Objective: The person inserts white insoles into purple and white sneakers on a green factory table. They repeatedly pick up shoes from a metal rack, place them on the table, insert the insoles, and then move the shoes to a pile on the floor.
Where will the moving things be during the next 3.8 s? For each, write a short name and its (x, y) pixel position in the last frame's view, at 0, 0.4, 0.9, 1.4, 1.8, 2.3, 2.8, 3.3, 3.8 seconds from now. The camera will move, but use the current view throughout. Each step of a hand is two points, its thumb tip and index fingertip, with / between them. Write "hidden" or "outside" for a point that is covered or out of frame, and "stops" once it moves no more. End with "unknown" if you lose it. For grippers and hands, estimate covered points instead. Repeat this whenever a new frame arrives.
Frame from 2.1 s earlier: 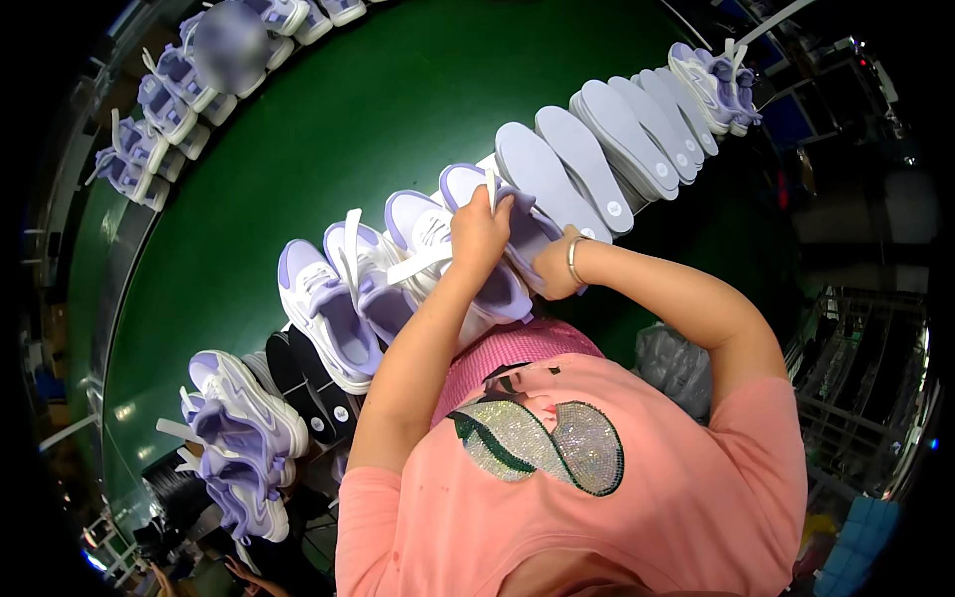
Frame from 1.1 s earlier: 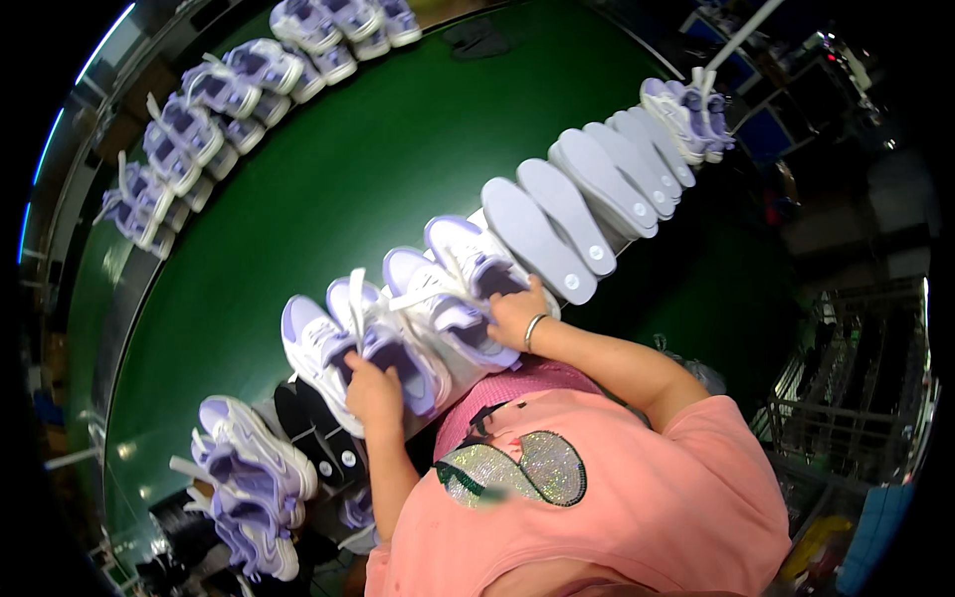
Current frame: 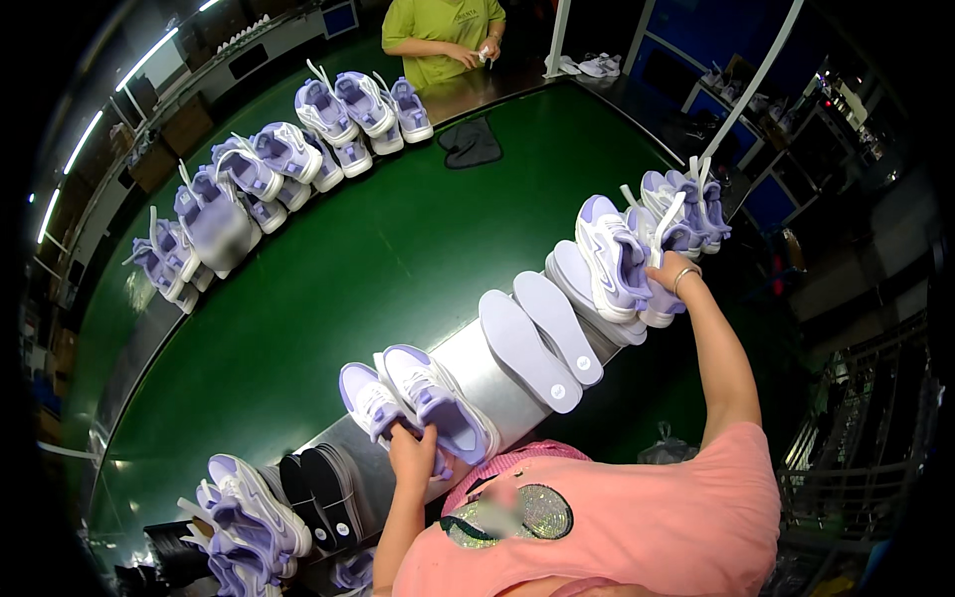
white insole: (527, 351) (512, 338) (510, 337) (517, 428) (429, 437) hidden hidden hidden hidden
left hand: (432, 427)/(406, 427) (439, 440)/(420, 429) (416, 432)/(394, 412) (414, 426)/(397, 414) (411, 430)/(396, 413) stops
right hand: (642, 278)/(655, 271) (506, 373)/(515, 348) (512, 363)/(528, 340) (472, 459)/(474, 451) (438, 464)/(436, 441) (437, 449)/(441, 440) (413, 437)/(408, 419) (417, 435)/(409, 416) (450, 454)/(444, 449)

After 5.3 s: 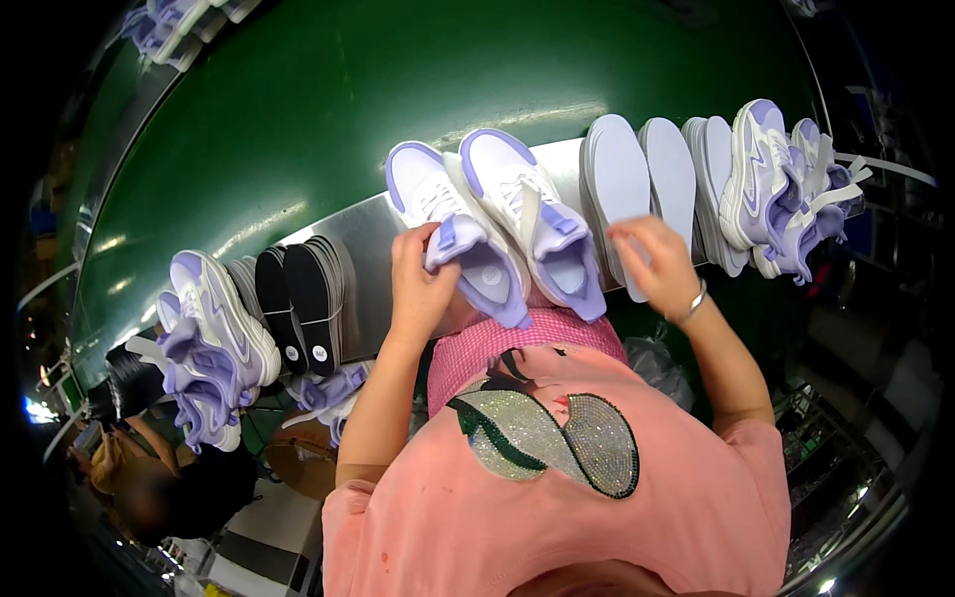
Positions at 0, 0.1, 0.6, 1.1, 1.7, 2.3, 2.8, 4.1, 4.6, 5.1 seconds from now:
pair of purple and white sneakers: (495, 227) (489, 227) (496, 223) (489, 231) (491, 229) (488, 234) (486, 225) (460, 217) (426, 274) (446, 298)
white insole: (670, 179) (670, 179) (670, 179) (665, 188) (647, 315) (588, 257) (569, 229) hidden hidden hidden
left hand: (450, 259)/(438, 229) (452, 261)/(439, 230) (448, 255)/(438, 221) (577, 243)/(540, 172) (555, 191)/(534, 189) (546, 195)/(527, 185) (547, 199)/(529, 191) (572, 204)/(553, 179) (468, 279)/(441, 252) (503, 333)/(496, 315)
right hand: (620, 246)/(616, 232) (583, 300)/(577, 286) (497, 323)/(485, 282) (659, 213)/(682, 199) (643, 306)/(638, 323) (609, 314)/(624, 301) (563, 261)/(571, 257) (602, 260)/(610, 246) (528, 264)/(517, 219) (507, 270)/(494, 239)

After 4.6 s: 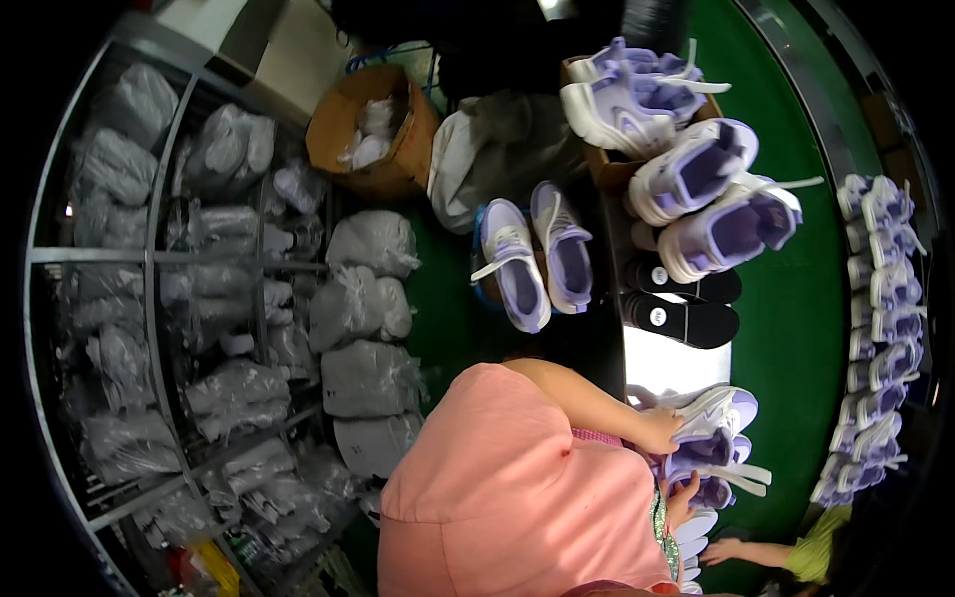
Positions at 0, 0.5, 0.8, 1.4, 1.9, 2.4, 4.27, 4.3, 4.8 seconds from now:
pair of purple and white sneakers: (707, 445) (687, 454) (625, 521) (328, 394) (327, 383) (333, 393) hidden hidden hidden
left hand: (672, 450)/(681, 420) (607, 458)/(610, 445) (511, 437)/(511, 430) (404, 503)/(409, 504) (426, 526)/(433, 526) (426, 499)/(432, 501) outside outside (292, 552)/(297, 549)
right hand: (662, 483)/(689, 474) (660, 468)/(680, 458) (653, 542)/(666, 523) (365, 423)/(366, 408) (372, 416)/(367, 402) (515, 405)/(519, 406) (344, 543)/(346, 543) (339, 544)/(340, 544) (299, 538)/(301, 533)

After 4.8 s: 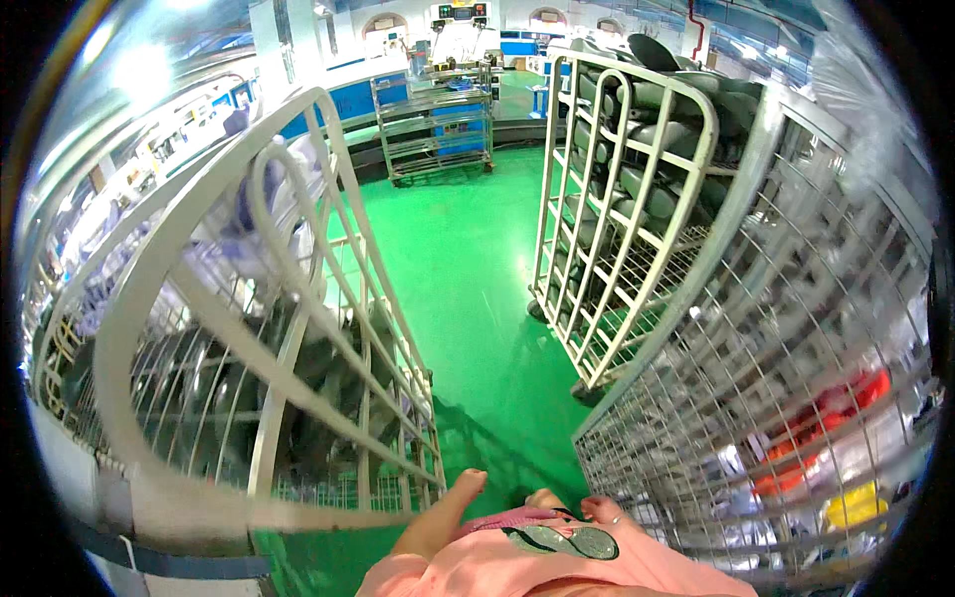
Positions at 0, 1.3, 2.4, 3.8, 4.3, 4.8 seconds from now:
pair of purple and white sneakers: hidden (130, 233) (130, 233) (139, 220) (165, 211) (287, 249)
pair of purple and white sneakers: hidden (239, 164) (239, 164) (299, 236) (381, 51) (486, 212)
left hand: (483, 474)/(485, 479) (395, 220)/(392, 226) (256, 121)/(249, 116) (214, 82)/(209, 72) (355, 11)/(361, 2) (479, 188)/(488, 194)
right hand: (579, 511)/(580, 509) (463, 238)/(462, 243) (171, 185)/(157, 176) (150, 193)/(140, 203) (202, 195)/(194, 195) (291, 237)/(290, 239)

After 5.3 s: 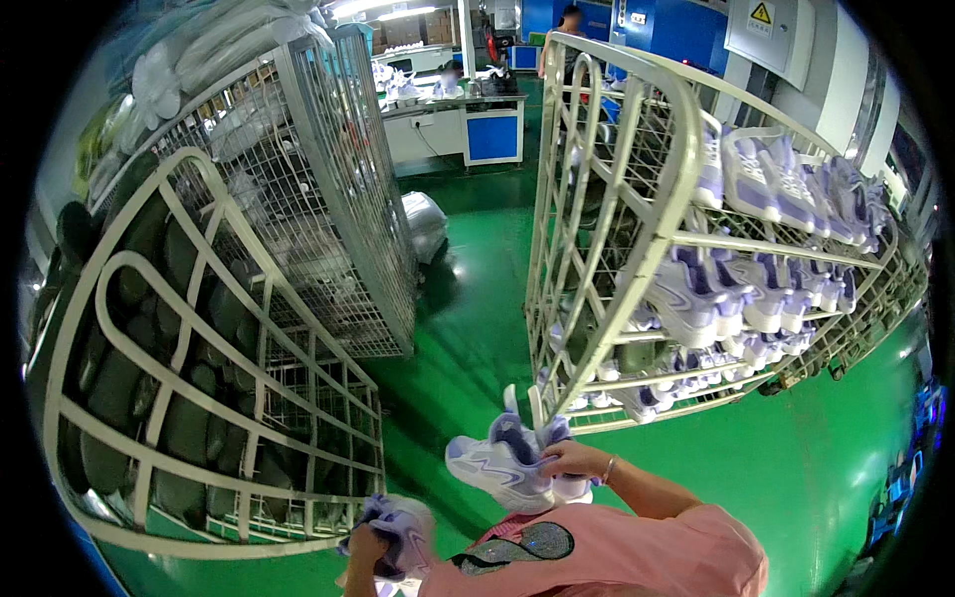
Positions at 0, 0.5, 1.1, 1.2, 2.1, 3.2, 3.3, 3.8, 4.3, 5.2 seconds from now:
pair of purple and white sneakers: (519, 463) (458, 332) (475, 248) (474, 234) (517, 180) (451, 138) (446, 134) (399, 113) (359, 91) (348, 108)
pair of purple and white sneakers: (394, 543) (391, 371) (423, 250) (426, 240) (456, 164) (413, 159) (409, 159) (389, 149) (354, 132) (317, 112)
left hand: (393, 531)/(386, 522) (381, 360)/(381, 354) (418, 233)/(422, 229) (421, 222)/(425, 218) (451, 148)/(454, 146) (410, 146)/(409, 146) (406, 146)/(404, 147) (387, 137)/(385, 139) (357, 122)/(354, 123) (319, 106)/(320, 107)
right hand: (543, 473)/(545, 471) (463, 341)/(469, 344) (482, 248)/(486, 252) (483, 233)/(487, 237) (516, 177)/(518, 182) (457, 132)/(457, 135) (452, 128)/(452, 130) (410, 108)/(409, 111) (368, 91)/(367, 95) (347, 113)/(350, 113)

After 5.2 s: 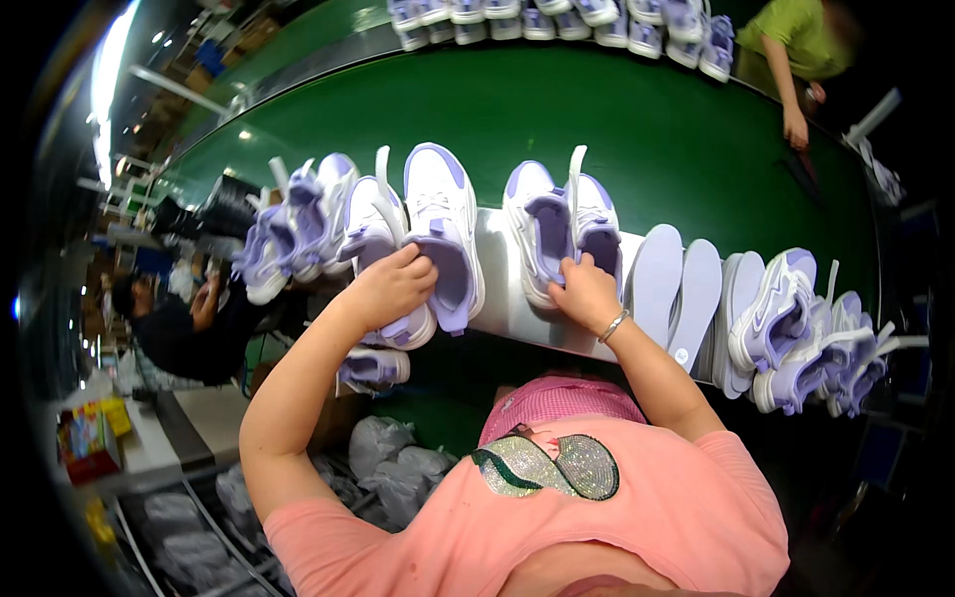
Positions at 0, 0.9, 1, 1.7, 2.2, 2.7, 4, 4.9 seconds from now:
pair of purple and white sneakers: (563, 231) (577, 239) (582, 244) (584, 242) (586, 239) (587, 244) (592, 248) (587, 242)
pair of purple and white sneakers: (415, 246) (480, 245) stops
white insole: (654, 284) (662, 288) (659, 286) (575, 262) (574, 256) (567, 264) (573, 268) hidden
left hand: (415, 291)/(420, 283) (556, 222)/(568, 197) (570, 216)/(577, 195) (587, 199)/(590, 195) (588, 214)/(589, 197) (579, 211)/(582, 197) (584, 217)/(587, 201) (630, 257)/(624, 177)
right hand: (557, 286)/(570, 275) (648, 309)/(675, 301) (643, 311)/(670, 303) (582, 298)/(589, 295) (581, 288)/(583, 286) (559, 302)/(582, 292) (556, 312)/(563, 308) (690, 320)/(708, 327)

